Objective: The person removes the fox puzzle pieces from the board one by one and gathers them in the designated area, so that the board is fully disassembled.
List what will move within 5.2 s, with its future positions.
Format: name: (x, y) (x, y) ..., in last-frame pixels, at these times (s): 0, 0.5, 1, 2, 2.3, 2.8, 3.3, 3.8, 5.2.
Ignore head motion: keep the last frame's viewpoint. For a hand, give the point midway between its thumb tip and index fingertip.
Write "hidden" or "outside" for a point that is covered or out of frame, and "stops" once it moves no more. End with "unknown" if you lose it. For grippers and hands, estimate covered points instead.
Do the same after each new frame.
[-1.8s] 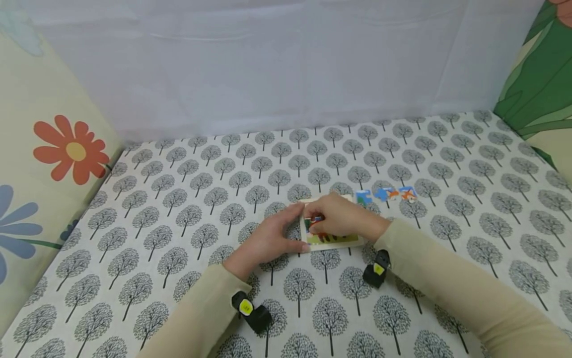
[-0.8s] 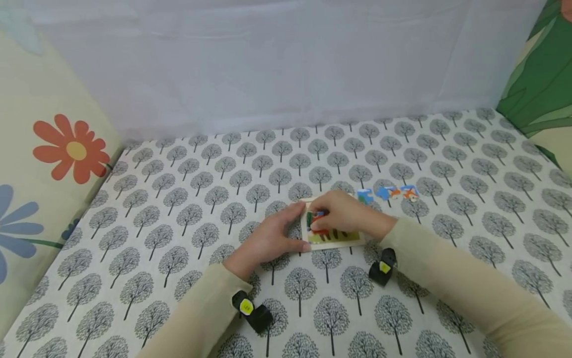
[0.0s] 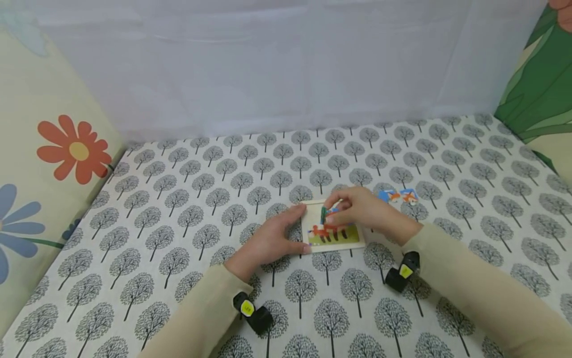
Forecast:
green and orange fox-tail puzzle piece: (328, 214) (342, 217) (365, 220) (371, 221) (370, 221) (372, 222) (372, 222) hidden hidden
right hand: (306, 215) (320, 218) (340, 214) (349, 214) (351, 216) (348, 209) (334, 207) (323, 209) (308, 223)

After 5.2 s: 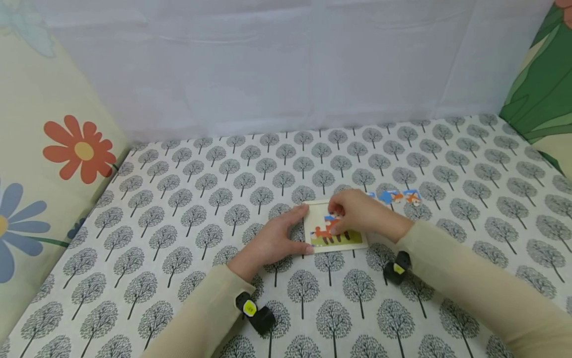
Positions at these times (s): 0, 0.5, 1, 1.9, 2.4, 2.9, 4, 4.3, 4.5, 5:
blue and orange fox-back puzzle piece: (332, 221) (332, 221) (332, 221) (333, 220) (332, 220) (331, 219) (335, 218) (344, 215) (351, 216) (370, 216)
right hand: (311, 223) (312, 224) (312, 223) (313, 222) (312, 221) (310, 222) (313, 210) (322, 205) (329, 205) (348, 208)

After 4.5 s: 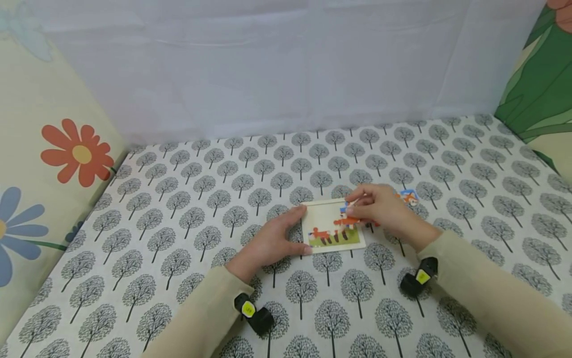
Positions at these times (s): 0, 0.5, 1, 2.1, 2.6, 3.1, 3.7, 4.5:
blue and orange fox-back puzzle piece: (349, 216) (367, 216) (385, 215) (396, 219) (395, 219) (395, 220) (397, 219) hidden
right hand: (326, 205) (345, 209) (363, 207) (370, 209) (370, 213) (370, 212) (365, 199) (340, 206)

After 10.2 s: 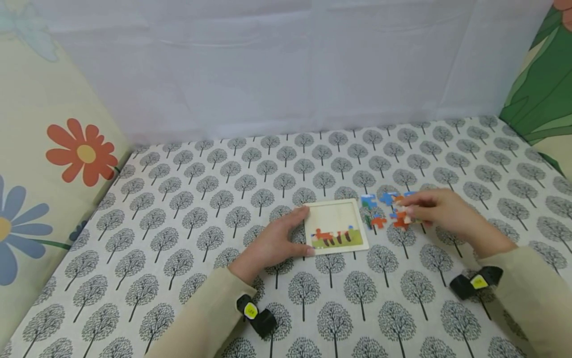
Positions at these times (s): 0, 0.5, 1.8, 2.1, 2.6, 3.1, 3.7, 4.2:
blue, cream and orange fox-chest puzzle piece: (407, 216) (418, 216) stops
right hand: (381, 206) (392, 205) (396, 207) (396, 202) (391, 196) (378, 199) (361, 204) (342, 210)

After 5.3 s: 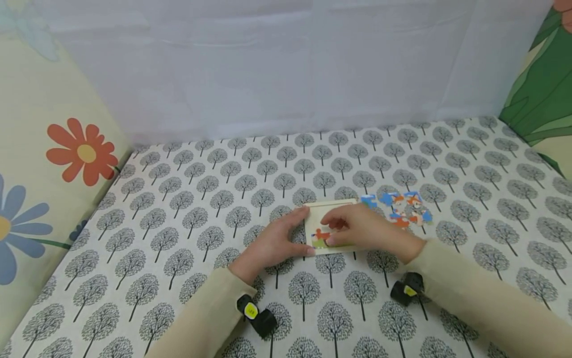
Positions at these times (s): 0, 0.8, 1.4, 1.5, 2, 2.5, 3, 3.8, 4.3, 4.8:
grass-green and orange corner puzzle piece: (319, 239) (318, 239) (318, 239) (318, 239) (319, 239) (319, 239) (319, 238) (321, 236) (322, 235) (339, 231)
right hand: (306, 232) (300, 238) (300, 240) (301, 240) (301, 238) (303, 237) (303, 237) (302, 226) (303, 224) (319, 219)

